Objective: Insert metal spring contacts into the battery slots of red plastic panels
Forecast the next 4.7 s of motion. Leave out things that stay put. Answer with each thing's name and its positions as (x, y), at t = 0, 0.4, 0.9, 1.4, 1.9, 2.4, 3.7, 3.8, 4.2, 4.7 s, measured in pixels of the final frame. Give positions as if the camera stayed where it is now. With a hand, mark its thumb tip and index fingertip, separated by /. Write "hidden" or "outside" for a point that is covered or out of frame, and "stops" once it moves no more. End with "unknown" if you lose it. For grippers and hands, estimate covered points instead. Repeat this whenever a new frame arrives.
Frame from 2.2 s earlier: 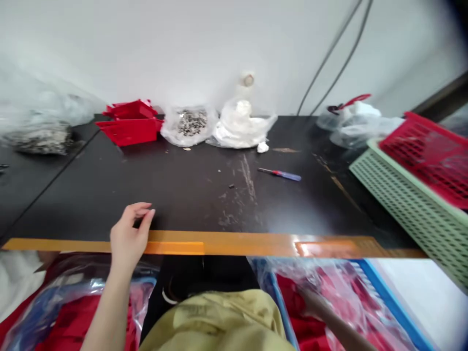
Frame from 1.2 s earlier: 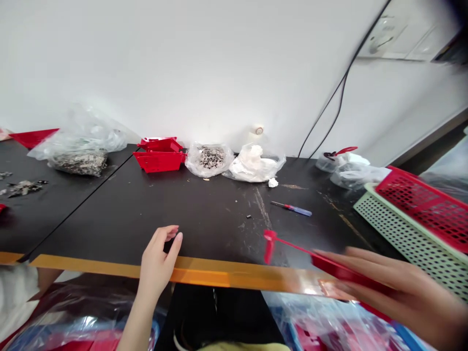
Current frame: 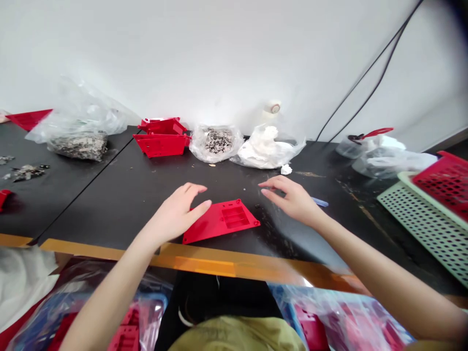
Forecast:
red plastic panel: (219, 220) (222, 223) (221, 222) (202, 217) (202, 225) stops
metal spring contact: hidden hidden hidden hidden hidden (219, 137) (205, 193) stops
left hand: (209, 202)/(207, 194) (234, 210)/(226, 211) (221, 194)/(213, 196) (197, 184)/(195, 184) (198, 188)/(200, 193) (198, 189)/(195, 195) (200, 198)/(198, 194) (200, 197)/(197, 195) (199, 194)/(197, 196) (199, 198)/(197, 196)
right hand: (264, 190)/(260, 188) (261, 193)/(257, 195) (266, 186)/(262, 188) (236, 149)/(233, 146) (214, 147)/(216, 145) (215, 135)/(215, 137) (208, 193)/(208, 192) (208, 193)/(209, 191) (208, 192)/(206, 193) (210, 193)/(207, 194)

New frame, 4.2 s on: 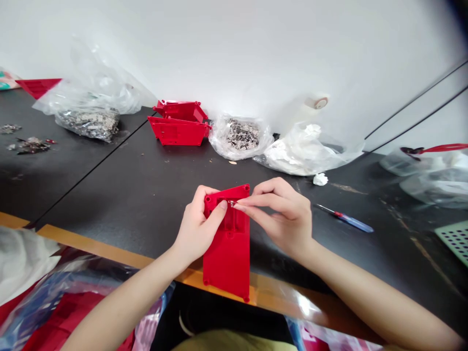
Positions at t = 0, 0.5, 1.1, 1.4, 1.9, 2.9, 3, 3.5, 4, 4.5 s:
red plastic panel: (227, 243) (229, 242) (231, 243) (229, 243) (228, 246) (239, 239) (239, 244) (259, 260) (262, 273) (246, 276)
left hand: (225, 200)/(220, 201) (224, 205)/(221, 202) (228, 205)/(221, 205) (229, 201)/(219, 205) (230, 202)/(217, 207) (238, 200)/(226, 201) (238, 200)/(225, 201) (249, 206)/(232, 213) (251, 207)/(236, 215) (234, 223)/(223, 228)
right hand: (239, 202)/(236, 202) (242, 204)/(238, 205) (241, 201)/(239, 204) (242, 203)/(235, 204) (236, 204)/(242, 197) (246, 201)/(243, 189) (248, 202)/(245, 191) (264, 208)/(256, 194) (308, 200)/(274, 183) (352, 231)/(350, 225)

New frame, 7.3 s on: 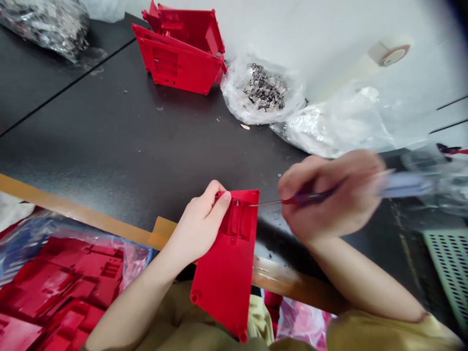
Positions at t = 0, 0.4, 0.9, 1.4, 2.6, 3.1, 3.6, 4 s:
blue and red screwdriver: (333, 194) (334, 186) (326, 205) (317, 217) (309, 214) (334, 217) (315, 229) (371, 238)
metal spring contact: (238, 204) (240, 209) (242, 211) (242, 213) (242, 212) hidden hidden hidden
left hand: (229, 191)/(223, 207) (234, 195)/(227, 211) (236, 197)/(229, 212) (237, 199)/(229, 214) (237, 199)/(231, 213) (240, 207)/(231, 210) (242, 211)/(236, 209) (245, 212)/(232, 213)
right hand: (413, 134)/(345, 180) (411, 127)/(331, 184) (417, 164)/(330, 216) (351, 219)/(319, 229) (343, 227)/(310, 227) (380, 201)/(328, 226) (345, 227)/(312, 238) (403, 192)/(327, 223)

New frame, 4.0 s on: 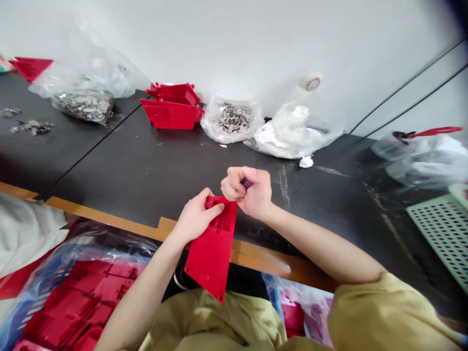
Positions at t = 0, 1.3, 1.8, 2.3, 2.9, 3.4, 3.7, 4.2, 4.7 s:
red plastic panel: (212, 246) (219, 296) (198, 250) (201, 233) (199, 228) stops
blue and red screwdriver: (244, 183) outside (252, 293) (308, 240) (246, 251) (245, 250) (246, 241) (238, 251) (229, 256)
left hand: (223, 204)/(215, 207) (203, 318)/(213, 319) (198, 274)/(203, 285) (206, 266)/(207, 273) (204, 256)/(203, 267) (203, 255)/(205, 259) (202, 255)/(204, 260) (204, 254)/(205, 260) (204, 252)/(206, 257)
right hand: (248, 162)/(250, 190) (256, 326)/(260, 333) (221, 285)/(227, 294) (257, 236)/(251, 221) (250, 257)/(238, 249) (244, 256)/(237, 253) (243, 249)/(232, 244) (233, 255)/(230, 256) (230, 258)/(234, 258)

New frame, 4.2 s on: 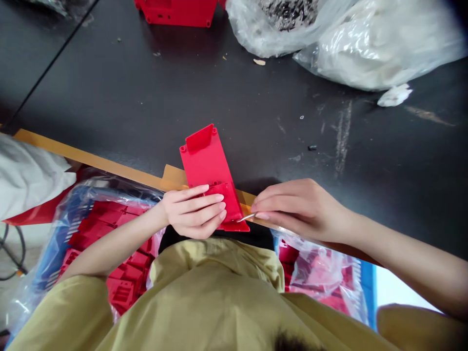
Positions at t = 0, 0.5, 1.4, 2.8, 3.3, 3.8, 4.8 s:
blue and red screwdriver: (267, 214) (251, 216) (246, 217) (244, 218) (259, 213) (256, 212) (254, 212)
right hand: (259, 217)/(254, 217) (255, 219)/(256, 218) (247, 217)/(258, 221) (244, 216)/(265, 223) (264, 216)/(254, 213) (261, 213)/(258, 211) (258, 210)/(264, 216)

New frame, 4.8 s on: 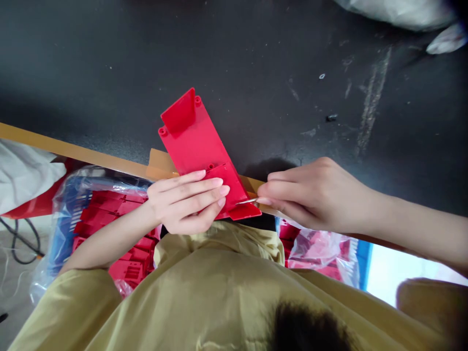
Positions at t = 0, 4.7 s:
right hand: (262, 199)/(269, 204) (259, 196)/(280, 209)

